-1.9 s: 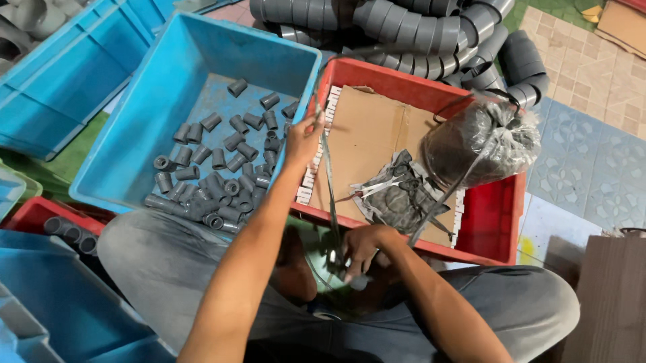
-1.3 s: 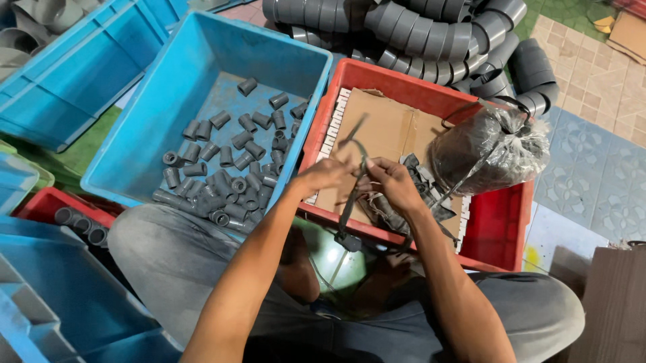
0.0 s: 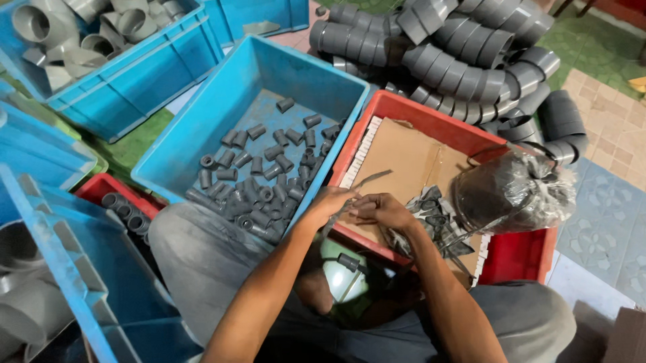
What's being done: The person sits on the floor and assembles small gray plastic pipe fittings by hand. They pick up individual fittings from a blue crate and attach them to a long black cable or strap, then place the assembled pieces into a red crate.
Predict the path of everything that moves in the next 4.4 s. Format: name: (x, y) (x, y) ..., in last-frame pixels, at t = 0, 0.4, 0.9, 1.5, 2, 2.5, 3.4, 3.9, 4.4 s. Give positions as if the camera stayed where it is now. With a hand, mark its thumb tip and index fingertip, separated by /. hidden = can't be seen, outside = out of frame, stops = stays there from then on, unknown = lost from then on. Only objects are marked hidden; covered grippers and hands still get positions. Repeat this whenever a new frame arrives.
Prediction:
long black plastic strap: (334, 220) (340, 221) (318, 222) (336, 209) (336, 209) (336, 209) (405, 246) (421, 263) (422, 256)
small gray pipe fitting: hidden hidden hidden hidden hidden hidden (358, 175) (367, 189) (371, 187)
left hand: (364, 194)/(359, 201) (353, 193)/(355, 203) (279, 189)/(273, 192) (255, 198)/(251, 209) (246, 199)/(246, 212) (279, 173)/(268, 189) (371, 180)/(355, 187) (374, 178)/(351, 184) (377, 180)/(361, 194)
right hand: (347, 218)/(346, 210) (349, 209)/(347, 206) (320, 200)/(321, 196) (273, 211)/(278, 207) (267, 210)/(276, 211) (269, 179)/(276, 176) (401, 198)/(397, 210) (420, 223)/(421, 219) (413, 214)/(413, 212)

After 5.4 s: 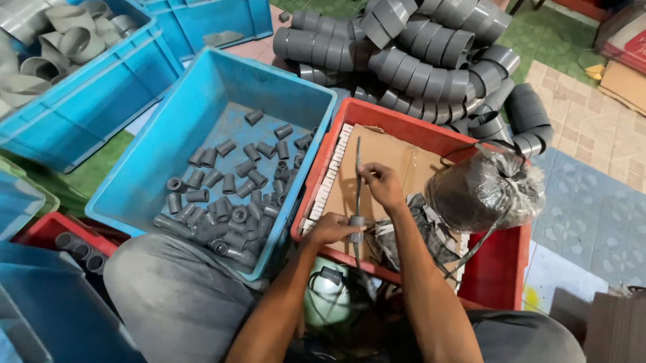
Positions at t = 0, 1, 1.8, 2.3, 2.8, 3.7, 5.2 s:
long black plastic strap: (357, 250) (347, 263) (352, 247) (338, 231) (327, 228) (325, 223) (353, 221)
small gray pipe fitting: (356, 228) (352, 237) (348, 265) (345, 284) stops
left hand: (370, 239)/(359, 234) (362, 214)/(352, 228) (358, 239)/(353, 244) (334, 207)/(332, 210) (258, 204)/(258, 211) (250, 228)/(253, 240) (347, 194)/(334, 213)
right hand: (357, 171)/(356, 171) (352, 243)/(357, 235) (361, 194)/(359, 206) (329, 221)/(327, 219) (302, 184)/(311, 184) (242, 230)/(258, 229) (362, 207)/(372, 204)

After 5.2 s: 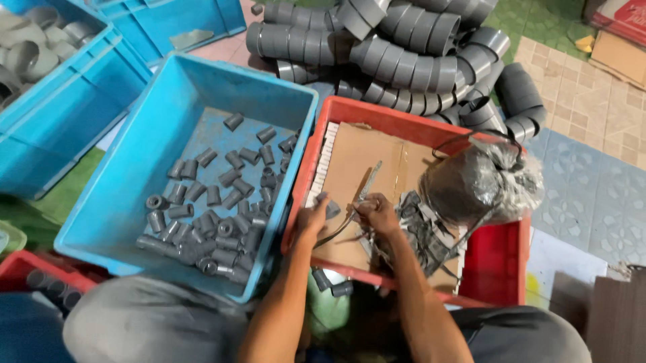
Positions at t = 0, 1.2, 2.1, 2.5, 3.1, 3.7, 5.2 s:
long black plastic strap: (343, 224) (369, 249) (348, 254) (336, 251) (325, 238) (311, 237) (317, 223)
small gray pipe fitting: (331, 210) (335, 214) (345, 241) hidden hidden hidden hidden
left hand: (335, 197)/(323, 216) (336, 205)/(333, 224) (342, 190)/(342, 207) (340, 244)/(339, 253) (335, 240)/(334, 240) (311, 236)/(309, 234) (226, 243)/(226, 246)
right hand: (352, 209)/(362, 203) (353, 231)/(353, 221) (335, 250)/(340, 265) (371, 183)/(349, 191) (332, 204)/(332, 208) (305, 213)/(303, 207) (234, 229)/(240, 233)

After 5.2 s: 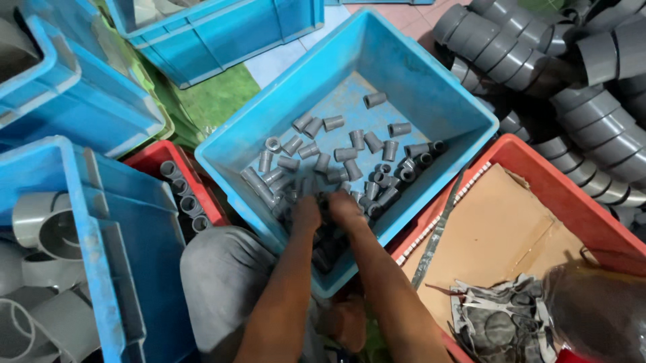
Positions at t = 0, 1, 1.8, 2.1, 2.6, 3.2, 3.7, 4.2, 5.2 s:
long black plastic strap: (432, 245) (432, 245) (428, 297) (441, 297) (469, 304) (468, 315) (476, 331) (430, 273) (449, 267)
small gray pipe fitting: hidden (396, 177) (436, 221) (427, 204) (413, 208) (440, 230) (451, 242) (421, 318) hidden
left hand: (319, 213)/(316, 215) (410, 188)/(393, 189) (445, 226)/(427, 236) (439, 214)/(421, 219) (423, 211)/(405, 213) (451, 238)/(434, 239) (445, 233)/(436, 234) (450, 189)/(437, 188) (466, 239)/(457, 228)
right hand: (332, 204)/(333, 210) (431, 196)/(457, 200) (435, 284)/(427, 269) (434, 294)/(427, 290) (446, 275)/(442, 267) (440, 263)/(457, 240) (435, 264)/(452, 243) (435, 334)/(426, 312) (423, 269)/(414, 272)

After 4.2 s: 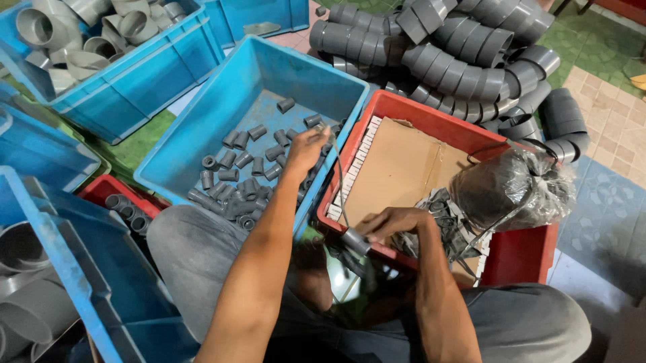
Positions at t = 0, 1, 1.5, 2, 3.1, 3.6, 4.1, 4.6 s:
long black plastic strap: (341, 197) (344, 179) (379, 207) (366, 191) (366, 191) (373, 206) (385, 223) (419, 243)
small gray pipe fitting: hidden hidden hidden hidden hidden (343, 132) (373, 171) (388, 179)
left hand: (333, 132)/(330, 139) (360, 165)/(356, 164) (331, 186)/(332, 185) (276, 199)/(273, 193) (301, 179)/(295, 190) (360, 138)/(347, 133) (383, 167)/(372, 178) (404, 173)/(379, 191)
right hand: (367, 246)/(360, 238) (342, 202)/(338, 209) (375, 207)/(376, 210) (326, 180)/(335, 165) (282, 186)/(290, 189) (380, 138)/(383, 146) (384, 184)/(385, 179) (385, 200)/(381, 200)

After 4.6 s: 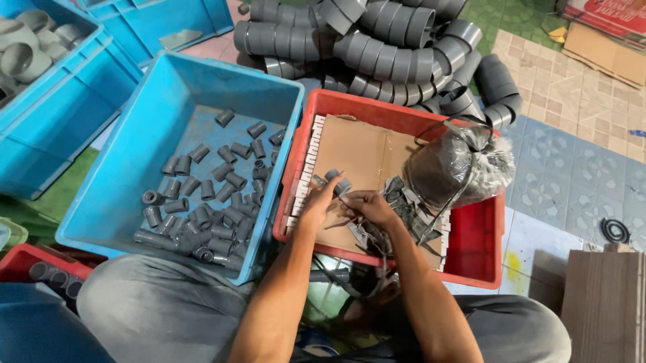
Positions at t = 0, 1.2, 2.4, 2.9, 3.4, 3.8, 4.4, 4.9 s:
long black plastic strap: (380, 242) (374, 253) (401, 267) (389, 272) (384, 271) (390, 259) (334, 204) (346, 242)
small gray pipe fitting: (338, 183) (347, 192) (354, 193) (334, 191) (339, 193) (343, 196) (347, 221) (337, 283)
left hand: (351, 176)/(333, 194) (346, 203)/(326, 194) (353, 199)/(349, 189) (329, 207)/(332, 185) (334, 208)/(339, 188) (322, 189)/(322, 181) (321, 183)/(323, 176) (340, 174)/(340, 169)
right hand: (340, 203)/(337, 202) (352, 204)/(354, 207) (388, 196)/(389, 193) (363, 202)/(365, 199) (342, 211)/(349, 190) (346, 212)/(349, 200) (355, 245)/(353, 239) (333, 228)/(346, 248)

